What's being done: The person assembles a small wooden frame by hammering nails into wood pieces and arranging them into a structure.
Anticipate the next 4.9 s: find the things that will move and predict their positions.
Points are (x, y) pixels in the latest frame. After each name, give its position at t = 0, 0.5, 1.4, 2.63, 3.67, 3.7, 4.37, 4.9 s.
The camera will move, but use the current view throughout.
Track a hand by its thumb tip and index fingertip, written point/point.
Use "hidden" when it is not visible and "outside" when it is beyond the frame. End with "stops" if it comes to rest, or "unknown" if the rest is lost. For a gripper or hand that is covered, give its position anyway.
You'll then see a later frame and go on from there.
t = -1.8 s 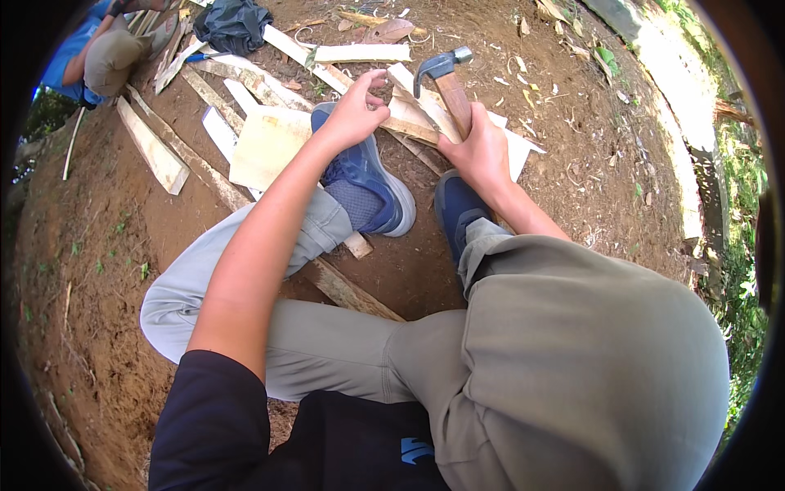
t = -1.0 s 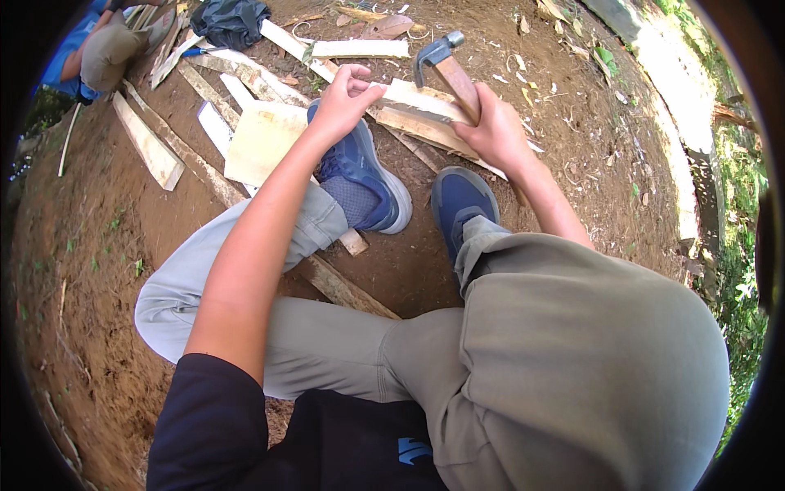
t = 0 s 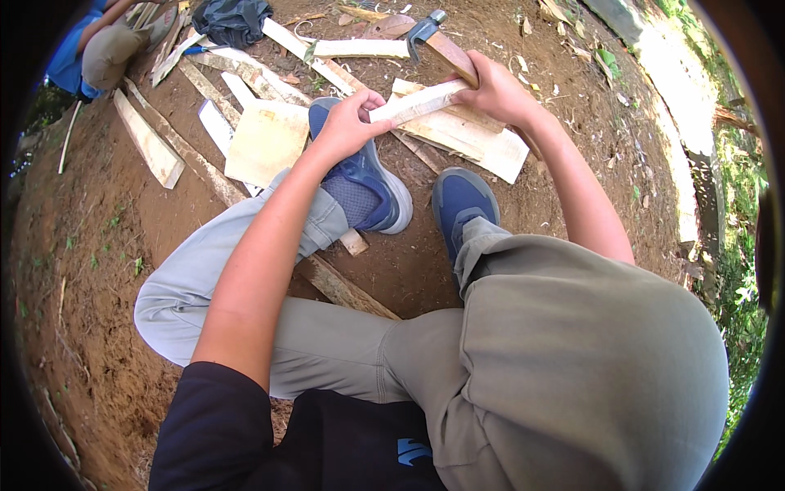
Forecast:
claw hammer with wooden handle: (457, 61) (473, 55) (453, 63) (479, 83) (479, 83) (478, 83) (479, 83) (486, 85)
short narrow wood strip: (418, 103) (419, 91) (404, 106) (398, 104) (405, 98) stops
left hand: (394, 124)/(380, 109) (397, 126)/(381, 119) (414, 113)/(393, 95) (408, 113)/(384, 93) (417, 106)/(395, 81) (417, 106)/(396, 81) (409, 103)/(393, 84) (405, 105)/(395, 83)
right hand: (457, 94)/(459, 68) (432, 56)/(449, 49) (413, 70)/(437, 58) (477, 114)/(492, 93) stops

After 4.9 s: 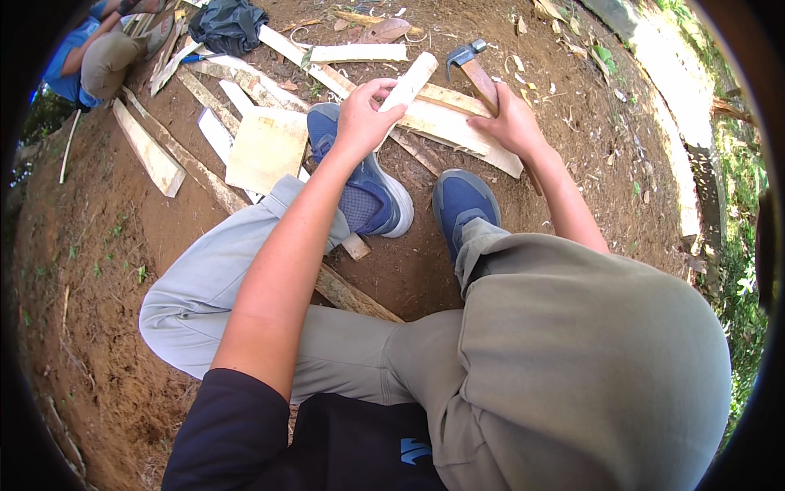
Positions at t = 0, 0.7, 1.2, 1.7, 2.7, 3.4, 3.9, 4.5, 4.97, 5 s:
claw hammer with wooden handle: (483, 86) (491, 144) (475, 100) (467, 117) (509, 80) (473, 109) stops
short narrow wood strip: (404, 97) (314, 64) (335, 74) (355, 82) (423, 106) (428, 141) stops
wide wooden board with attached rails: (460, 126) (477, 137) (474, 140) (474, 138) (490, 91) (483, 125) stops
left hand: (403, 109)/(394, 86) (320, 62)/(298, 53) (340, 76)/(319, 64) (361, 85)/(344, 69) (438, 116)/(414, 93) (396, 113)/(395, 91) (415, 101)/(405, 91) (411, 96)/(404, 93) (408, 104)/(403, 101) (408, 104)/(403, 100)
right hand: (475, 119)/(494, 96) (494, 162)/(506, 141) (452, 144)/(485, 119) (474, 159)/(485, 117) (494, 126)/(519, 82) (483, 151)/(493, 113) stops

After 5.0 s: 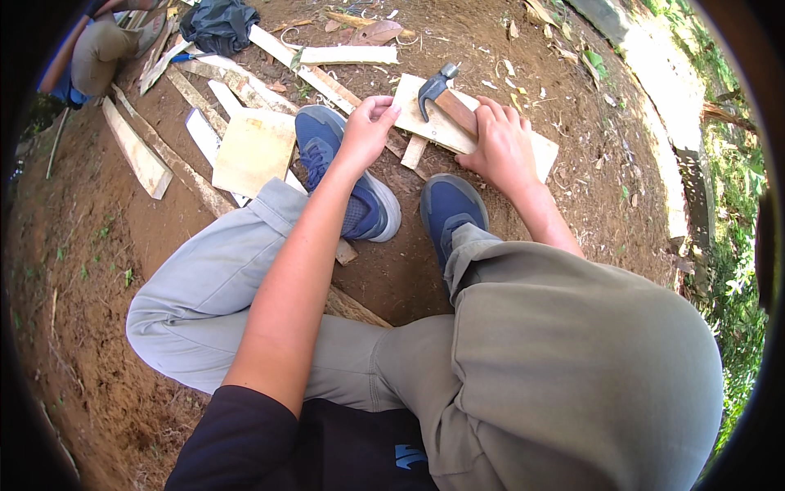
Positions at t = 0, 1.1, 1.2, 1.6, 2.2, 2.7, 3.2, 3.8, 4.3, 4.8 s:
claw hammer with wooden handle: (459, 113) (462, 112) (462, 111) (462, 111) (488, 108) (475, 112) (522, 135) (530, 89) (461, 88) (477, 84)
short narrow wood strip: (417, 145) (417, 145) (417, 145) (417, 145) (423, 130) (418, 136) (350, 83) (333, 114) (351, 127) (395, 123)
wide wooden board with attached rails: (472, 125) (477, 127) (477, 127) (477, 126) (484, 116) (476, 119) (485, 118) (466, 115) (460, 119) (456, 128)
left hand: (398, 107)/(393, 103) (401, 109)/(398, 102) (403, 108)/(398, 99) (403, 108)/(398, 99) (424, 145)/(405, 118) (423, 154)/(407, 134) (345, 64)/(340, 65) (308, 60)/(330, 75) (340, 62)/(344, 72) (393, 70)/(396, 74)
right hand: (470, 155)/(480, 116) (475, 151)/(482, 111) (475, 151)/(483, 110) (474, 151)/(482, 110) (483, 148)/(501, 109) (470, 151)/(489, 113) (489, 114)/(485, 113) (485, 107)/(513, 88) (461, 132)/(474, 101) (437, 104)/(458, 69)

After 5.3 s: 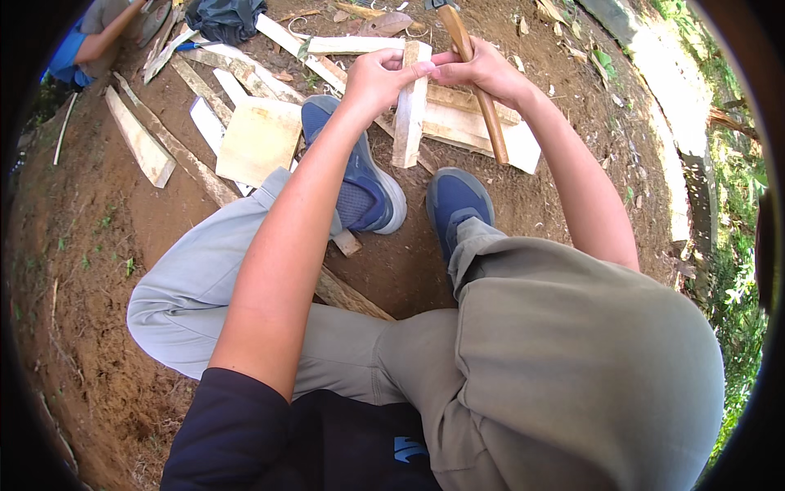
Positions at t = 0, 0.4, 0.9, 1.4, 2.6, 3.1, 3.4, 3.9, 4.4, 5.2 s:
claw hammer with wooden handle: (472, 68) (477, 65) (474, 61) (483, 58) (478, 140) (479, 139) (481, 137) (482, 143) (468, 151) (476, 138)
short narrow wood strip: (411, 104) (428, 107) (428, 105) (431, 102) (434, 96) (439, 101) (438, 95) (444, 89) (437, 94) (443, 86)
left hand: (429, 69)/(415, 61) (430, 80)/(408, 68) (427, 143)/(406, 138) (430, 145)/(415, 145) (436, 144)/(420, 144) (434, 146)/(421, 144) (433, 142)/(418, 140) (433, 141)/(419, 133) (434, 143)/(419, 138) (438, 136)/(418, 132)
right hand: (435, 67)/(439, 53) (434, 50)/(452, 56) (434, 54)/(464, 52) (451, 56)/(476, 58) (496, 169)/(500, 145) (500, 168)/(503, 142) (503, 166)/(505, 141) (496, 167)/(500, 144) (490, 175)/(492, 151) (489, 167)/(493, 144)

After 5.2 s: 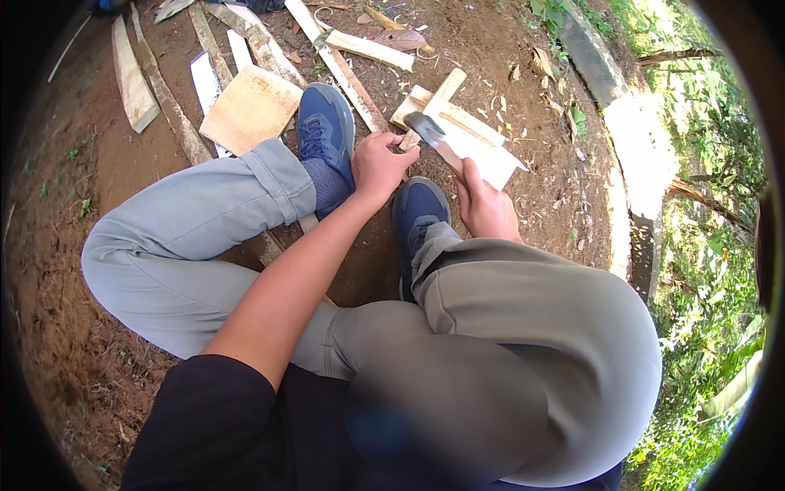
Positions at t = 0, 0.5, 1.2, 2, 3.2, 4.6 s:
claw hammer with wooden handle: (451, 158) (459, 140) (459, 93) (469, 107) (468, 118) (475, 115)
short narrow wood strip: (433, 108) (426, 107) (413, 114) (415, 127) stops
wide wooden board with attached rails: (459, 135) (459, 135) (451, 143) (437, 150) (449, 152) (443, 151)
left hand: (416, 150)/(399, 143) (415, 147)/(397, 141) (401, 157)/(386, 141) (312, 63)/(311, 54) (393, 15)/(398, 7) (411, 36)/(408, 31)
right hand: (457, 185)/(465, 166) (464, 165)/(474, 152) (445, 134)/(464, 120) (447, 142)/(466, 132) (447, 152)/(471, 142) (449, 147)/(472, 136)

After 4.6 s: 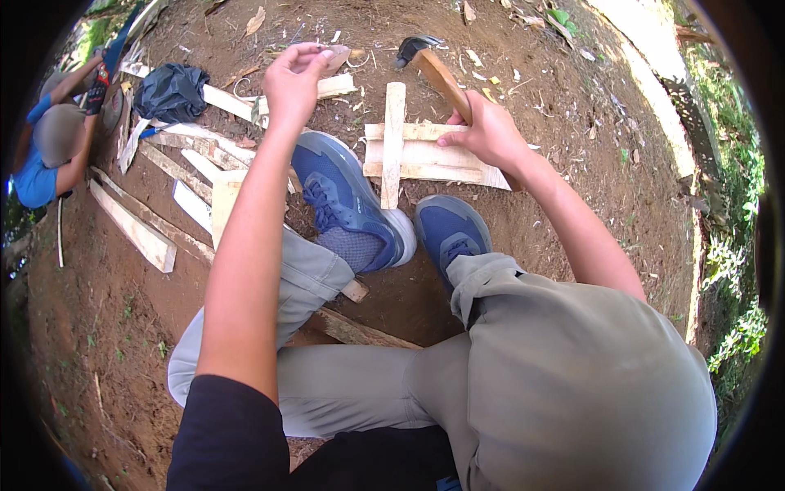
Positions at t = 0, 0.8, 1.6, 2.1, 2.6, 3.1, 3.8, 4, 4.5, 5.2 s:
small metal nail: (324, 48) (374, 125) (378, 128) (369, 123) (381, 124) (381, 122) (386, 118) stops
left hand: (327, 54)/(321, 49) (369, 127)/(372, 123) (375, 130)/(376, 125) (368, 123)/(368, 119) (376, 125)/(378, 118) (377, 125)/(377, 119) (385, 122)/(384, 112) stops

